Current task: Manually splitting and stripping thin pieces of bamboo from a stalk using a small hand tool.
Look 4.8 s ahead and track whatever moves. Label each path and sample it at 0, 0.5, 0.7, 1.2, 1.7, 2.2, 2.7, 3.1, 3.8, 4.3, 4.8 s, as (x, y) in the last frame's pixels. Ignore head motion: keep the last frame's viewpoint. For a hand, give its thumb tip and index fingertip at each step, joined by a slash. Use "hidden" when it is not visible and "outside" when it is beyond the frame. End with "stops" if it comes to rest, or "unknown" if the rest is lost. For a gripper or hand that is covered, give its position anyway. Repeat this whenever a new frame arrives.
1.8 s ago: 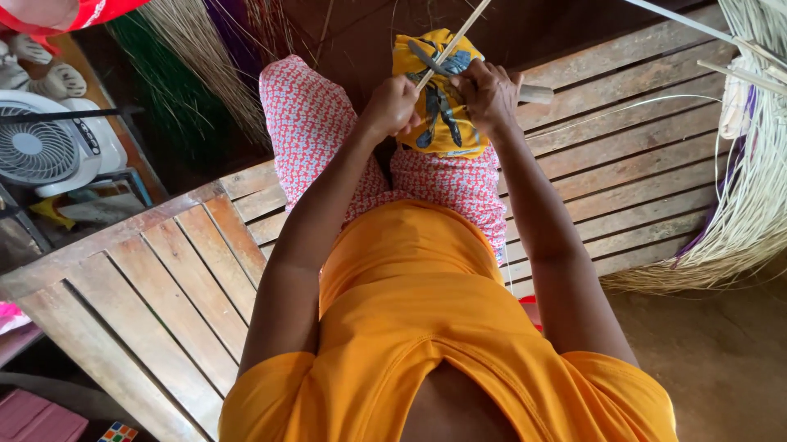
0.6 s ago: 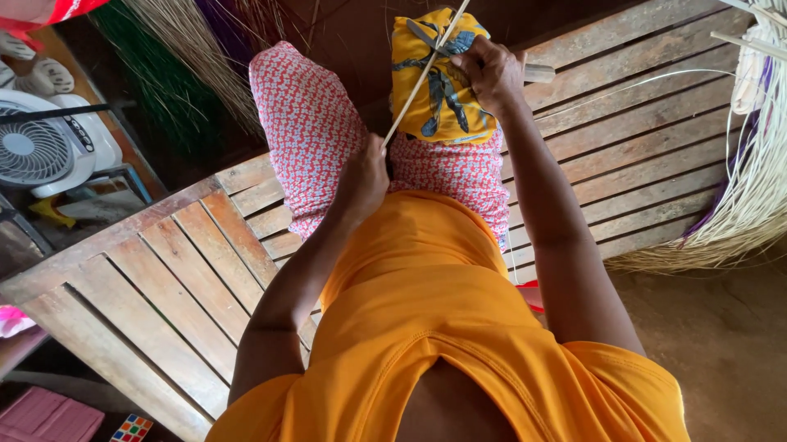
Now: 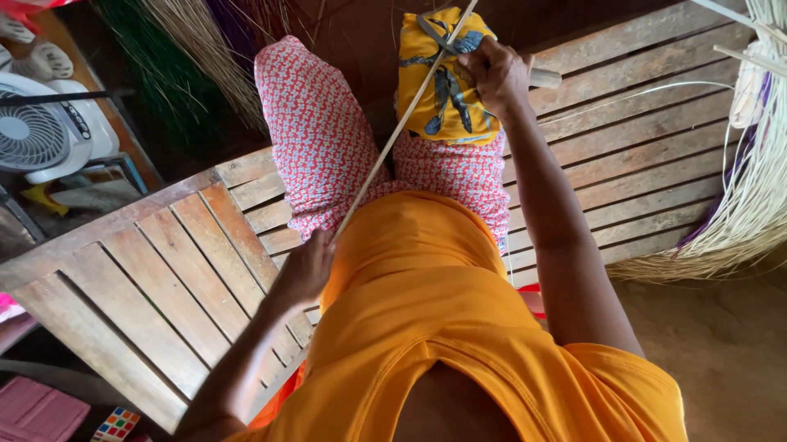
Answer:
long thin bamboo strip: (360, 196) (422, 77) (422, 80) (399, 128) (363, 189) (408, 124) (405, 125) (379, 172) (384, 160) (402, 131) (365, 198)
left hand: (333, 248)/(331, 244) (428, 68)/(430, 67) (424, 75)/(428, 74) (402, 128)/(399, 134) (367, 195)/(364, 194) (434, 63)/(438, 64) (422, 99)/(425, 95) (393, 150)/(396, 146) (415, 111)/(417, 118) (430, 91)/(431, 78) (384, 165)/(387, 161)

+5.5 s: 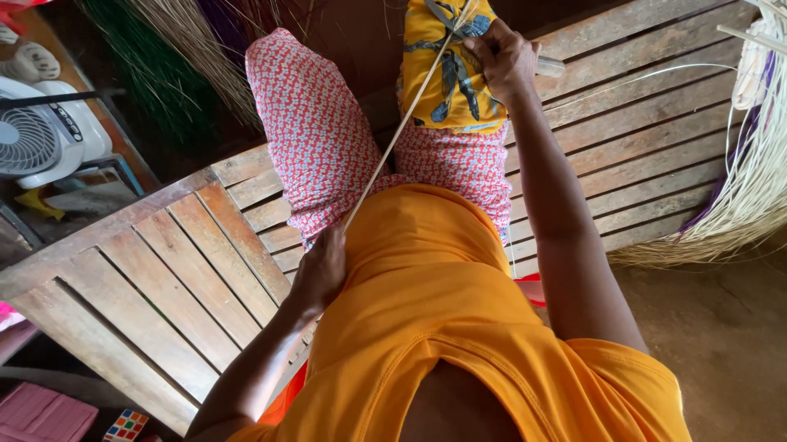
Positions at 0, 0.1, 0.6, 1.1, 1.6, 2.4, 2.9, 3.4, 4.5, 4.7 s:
curved knife with wooden handle: (489, 48) (488, 49) (527, 1) (490, 41) (487, 46) (492, 39) (496, 40) (517, 28) (483, 42) (485, 43)
long thin bamboo strip: (338, 238) (331, 248) (312, 231) (338, 198) (344, 199) (318, 248) (311, 265) (316, 219) (334, 205) (327, 208)
left hand: (343, 240)/(346, 222) (335, 251)/(338, 240) (304, 246)/(310, 250) (412, 83)/(419, 89) (410, 86)/(414, 91) (347, 203)/(355, 206) (315, 252)/(323, 256) (315, 216)/(324, 217) (422, 64)/(425, 66) (410, 84)/(412, 86)
right hand: (465, 41)/(484, 52) (465, 40)/(485, 52) outside/(512, 0) (464, 38)/(475, 52) (462, 39)/(477, 51) (467, 32)/(487, 46) (472, 32)/(491, 46) outside (458, 40)/(464, 46) (457, 38)/(465, 43)

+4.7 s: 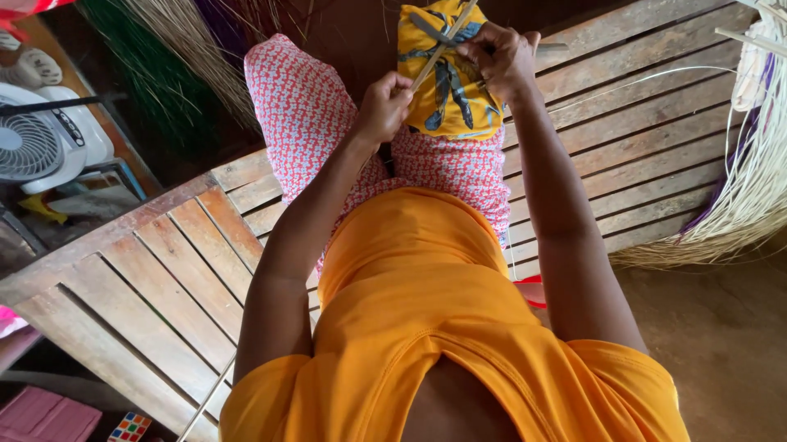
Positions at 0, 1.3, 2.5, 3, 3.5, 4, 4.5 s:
curved knife with wooden handle: (484, 50) (500, 49) (549, 51) (540, 79) (533, 64) (449, 37) (439, 11)
long thin bamboo strip: (330, 215) (288, 254) (222, 114) (241, 98) (254, 86) (264, 78) (357, 96)
left hand: (410, 92)/(412, 93) (279, 275)/(285, 269) outside unknown
right hand: (456, 46)/(465, 50) (474, 31)/(481, 40) (560, 26)/(532, 29) (551, 52)/(541, 46) (537, 51)/(517, 46) (416, 34)/(415, 28) outside/(422, 0)

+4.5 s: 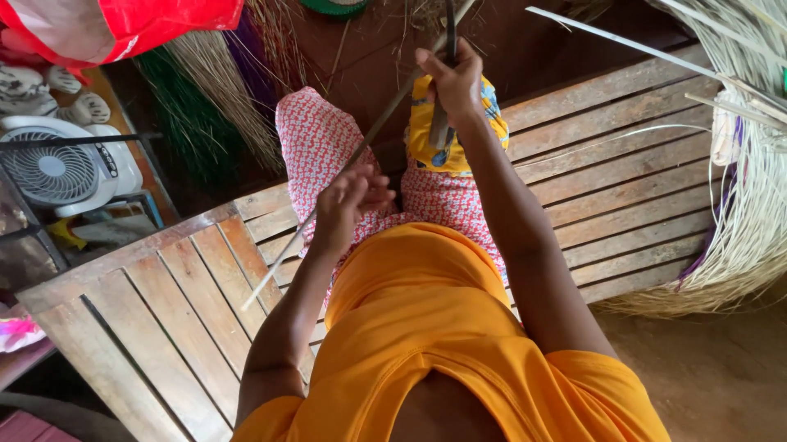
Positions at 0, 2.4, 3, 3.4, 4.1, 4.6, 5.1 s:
curved knife with wooden handle: (449, 64) hidden hidden (635, 49) (475, 98) (469, 104) (474, 108)
long thin bamboo strip: (375, 130) (436, 125) (419, 116) (335, 114) (453, 80) (439, 96) (442, 96)
left hand: (356, 173)/(365, 163) (207, 235)/(209, 234) (219, 225)/(223, 226) (256, 208)/(267, 203) (436, 109)/(432, 109) (405, 149)/(405, 141) (426, 112)/(433, 106)

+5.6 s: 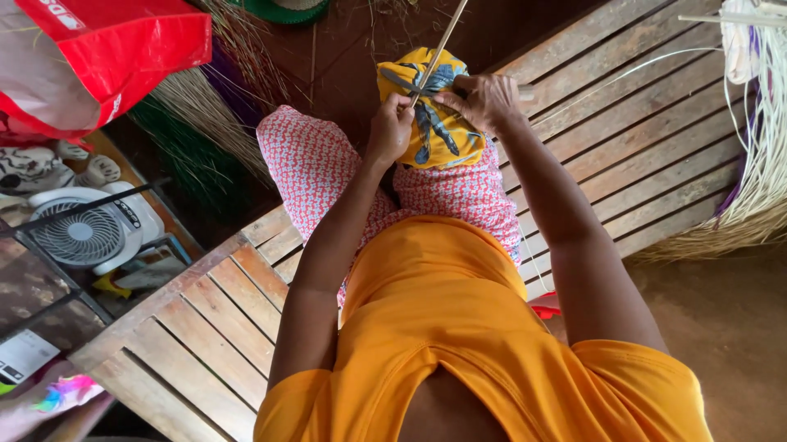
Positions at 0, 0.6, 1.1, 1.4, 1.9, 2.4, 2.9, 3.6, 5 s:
long thin bamboo strip: (414, 101) (399, 133) (391, 162) (391, 149) (414, 112) (398, 150) (375, 208) (386, 170) (372, 221)
left hand: (411, 108)/(410, 106) (385, 166)/(389, 162) (356, 240)/(358, 232) (369, 203)/(360, 177) (418, 106)/(413, 107) (398, 153)/(400, 150) (365, 231)/(368, 227) (397, 150)/(400, 141) (355, 264)/(362, 255)

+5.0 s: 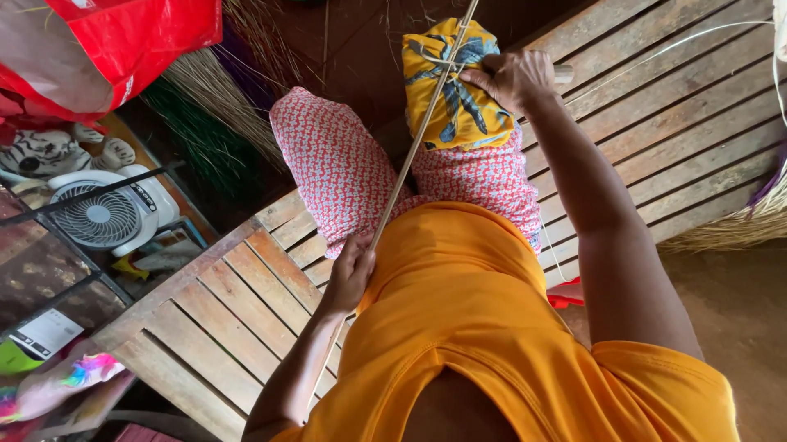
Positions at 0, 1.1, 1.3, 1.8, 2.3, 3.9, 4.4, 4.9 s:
curved knife with wooden handle: (488, 71) (486, 68) (489, 70) (492, 66) (517, 52) (545, 97) (547, 98) (491, 61)
long thin bamboo strip: (389, 209) (400, 187) (397, 193) (376, 248) (337, 290) hidden hidden (152, 118)
left hand: (371, 252)/(378, 244) (417, 140)/(420, 135) (401, 183)/(404, 180) (364, 269)/(370, 266) (328, 311)/(332, 309) unknown
right hand: (461, 77)/(488, 83) (462, 75)/(484, 78) (463, 72)/(486, 76) (466, 68)/(492, 78) (482, 17)/(493, 46) (529, 78)/(529, 81) (531, 80)/(529, 88) (456, 66)/(453, 64)

